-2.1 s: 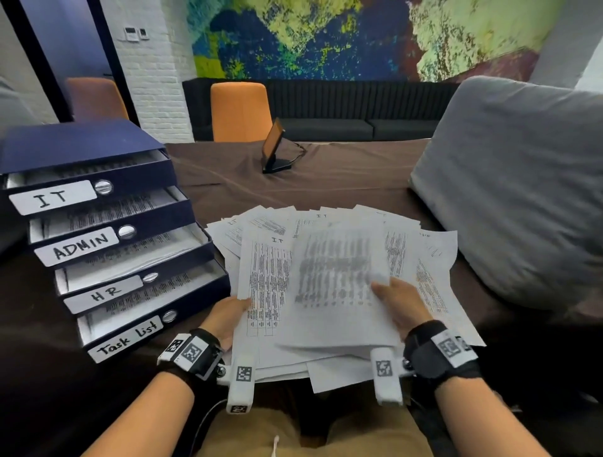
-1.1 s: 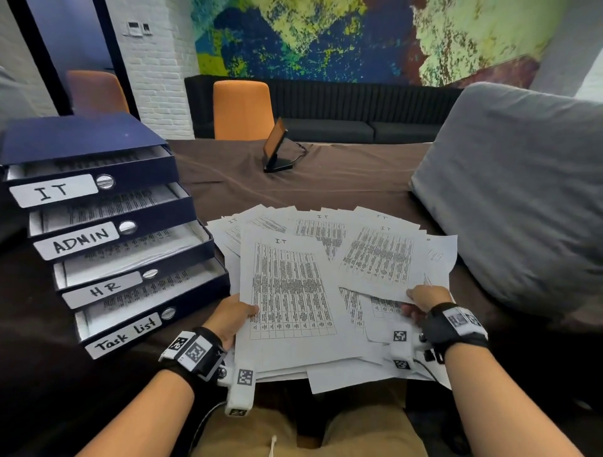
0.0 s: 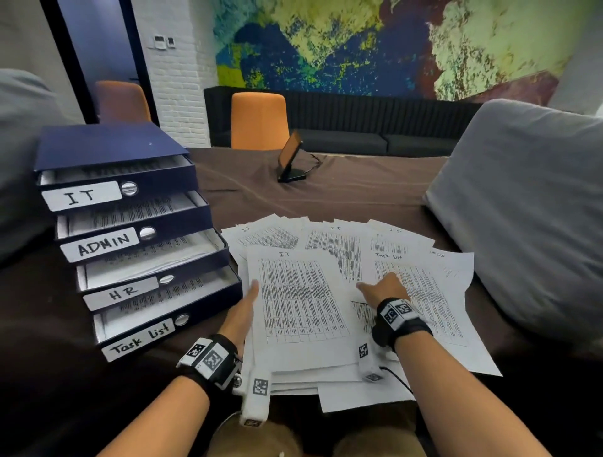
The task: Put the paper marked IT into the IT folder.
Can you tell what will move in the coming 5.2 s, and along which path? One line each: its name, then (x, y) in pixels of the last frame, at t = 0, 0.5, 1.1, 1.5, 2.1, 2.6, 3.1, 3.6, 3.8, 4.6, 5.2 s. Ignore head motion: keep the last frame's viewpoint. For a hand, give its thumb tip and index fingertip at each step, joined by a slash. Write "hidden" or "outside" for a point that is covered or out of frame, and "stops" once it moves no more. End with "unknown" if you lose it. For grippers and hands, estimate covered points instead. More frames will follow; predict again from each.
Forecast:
stack of printed sheets marked IT: (300, 305) (298, 305) (293, 317) (293, 313) (275, 287) (288, 299) (291, 310) (301, 309) (295, 308) (347, 232) (340, 271)
left hand: (265, 282)/(267, 297) (266, 328)/(271, 317) (251, 332)/(260, 330) (258, 329)/(266, 323) (241, 327)/(251, 321) (245, 325)/(256, 312) (251, 330)/(265, 317) (250, 277)/(271, 294) (273, 306)/(271, 307) (296, 262)/(300, 251) (307, 261)/(301, 239)
right hand: (359, 284)/(381, 282) (392, 294)/(386, 298) (431, 314)/(424, 307) (353, 330)/(355, 341) (328, 250)/(342, 253) (338, 260)/(346, 261) (452, 311)/(447, 308) (355, 338)/(346, 334) (339, 345)/(333, 338) (384, 268)/(380, 265) (374, 275)/(374, 261)

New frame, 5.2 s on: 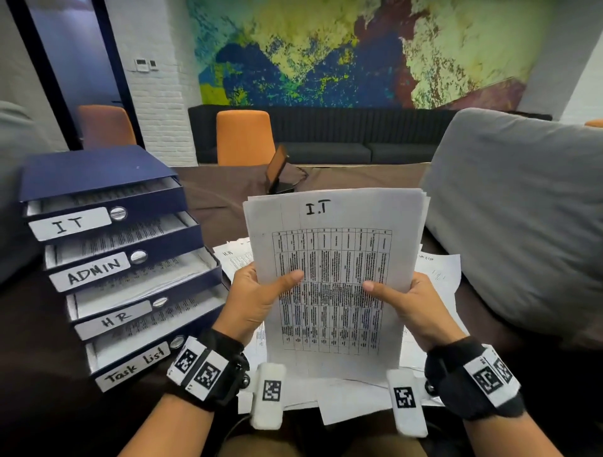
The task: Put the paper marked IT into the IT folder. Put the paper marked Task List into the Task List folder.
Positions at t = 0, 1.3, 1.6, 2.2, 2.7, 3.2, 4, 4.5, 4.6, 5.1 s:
stack of printed sheets marked IT: (332, 283) (277, 257) (252, 236) (169, 197) (96, 193) (96, 193) hidden hidden hidden hidden
stack of printed sheets marked Task List: hidden hidden hidden hidden hidden hidden (334, 309) (360, 309) (314, 314) (296, 328)
left hand: (299, 276)/(293, 253) (216, 235)/(230, 232) (114, 220)/(178, 206) (53, 198)/(133, 192) (121, 215)/(137, 213) (150, 222)/(121, 191) (311, 335)/(314, 328) (303, 315)/(308, 319) (302, 329)/(306, 326) (264, 350)/(269, 342)
right hand: (365, 284)/(364, 270) (339, 289)/(332, 277) (320, 249)/(313, 252) (241, 194)/(234, 185) (189, 202)/(194, 217) (208, 229)/(211, 239) (357, 347)/(378, 313) (340, 347)/(324, 330) (296, 368)/(288, 358) (369, 333)/(402, 315)

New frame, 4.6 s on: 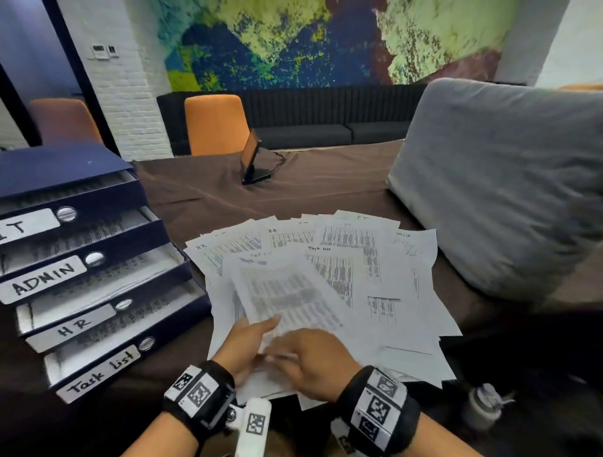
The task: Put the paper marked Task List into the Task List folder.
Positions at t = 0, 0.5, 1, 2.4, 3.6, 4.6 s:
stack of printed sheets marked Task List: (287, 302) (273, 317) (278, 320) (280, 306) (266, 319) (272, 315)
left hand: (277, 318)/(282, 313) (242, 341)/(247, 333) (243, 340)/(251, 335) (248, 338)/(249, 333) (225, 336)/(234, 331) (253, 312)/(251, 311)
right hand: (269, 358)/(262, 348) (346, 315)/(380, 294) (338, 321)/(370, 289) (326, 314)/(326, 300) (387, 299)/(387, 298) (312, 331)/(323, 336)

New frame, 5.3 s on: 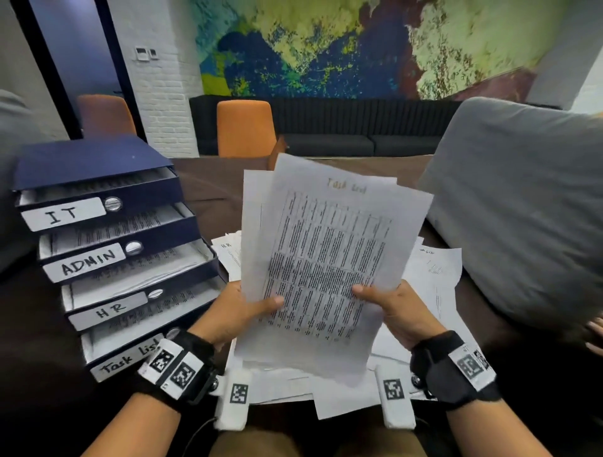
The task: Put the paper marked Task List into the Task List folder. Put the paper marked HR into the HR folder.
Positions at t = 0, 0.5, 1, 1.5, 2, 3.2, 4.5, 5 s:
stack of printed sheets marked Task List: (325, 269) (334, 227) (316, 257) (228, 256) (175, 244) (200, 306) (110, 317) (110, 317)
left hand: (283, 298)/(284, 287) (286, 237)/(282, 221) (267, 223)/(272, 220) (198, 249)/(206, 243) (100, 232)/(153, 224) (153, 312)/(203, 291) (161, 296)/(161, 289) (208, 307)/(218, 301)
right hand: (353, 288)/(349, 269) (356, 238)/(356, 220) (353, 259)/(351, 259) (308, 303)/(300, 294) (301, 256)/(300, 255) (329, 287)/(323, 283) (295, 286)/(296, 296) (224, 302)/(222, 286)

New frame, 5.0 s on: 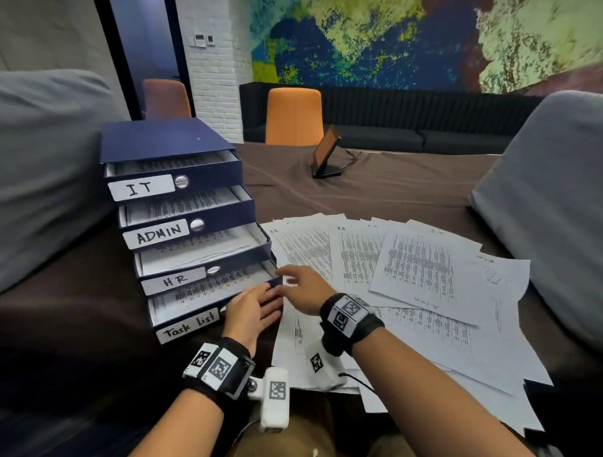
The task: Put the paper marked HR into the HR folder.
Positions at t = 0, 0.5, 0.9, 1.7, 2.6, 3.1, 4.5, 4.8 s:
left hand: (262, 289)/(270, 284) (310, 300)/(315, 301) (311, 304)/(316, 305) (300, 337)/(310, 316) (301, 329)/(310, 312) (301, 327)/(294, 300) (293, 327)/(298, 286) (296, 312)/(300, 302)
right hand: (277, 286)/(274, 270) (403, 300)/(397, 295) (378, 291)/(397, 297) (409, 283)/(438, 281) (499, 321)/(492, 320) (385, 332)/(388, 342) (509, 343)/(499, 323) (433, 344)/(432, 317)

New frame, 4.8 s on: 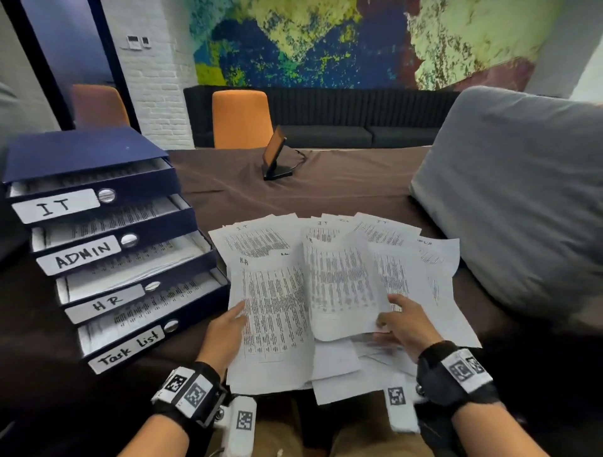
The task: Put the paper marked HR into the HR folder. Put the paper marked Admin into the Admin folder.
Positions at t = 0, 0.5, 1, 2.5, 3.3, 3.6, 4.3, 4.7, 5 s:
stack of printed sheets marked HR: (275, 316) (278, 318) (294, 315) (321, 240) (259, 264) (266, 261) (263, 254) (214, 251) (150, 264)
left hand: (245, 317)/(250, 306) (250, 335)/(244, 307) (233, 287)/(254, 306) (297, 226)/(292, 207) (137, 266)/(190, 246) (122, 275)/(192, 259) (107, 271)/(179, 263) (105, 277)/(163, 254) (117, 275)/(162, 271)
right hand: (377, 327)/(376, 302) (410, 300)/(411, 287) (357, 323)/(354, 292) (347, 244)/(345, 228) (330, 283)/(331, 282) (340, 260)/(339, 257) (342, 249)/(338, 250) (292, 242)/(288, 234) (212, 248)/(220, 271)

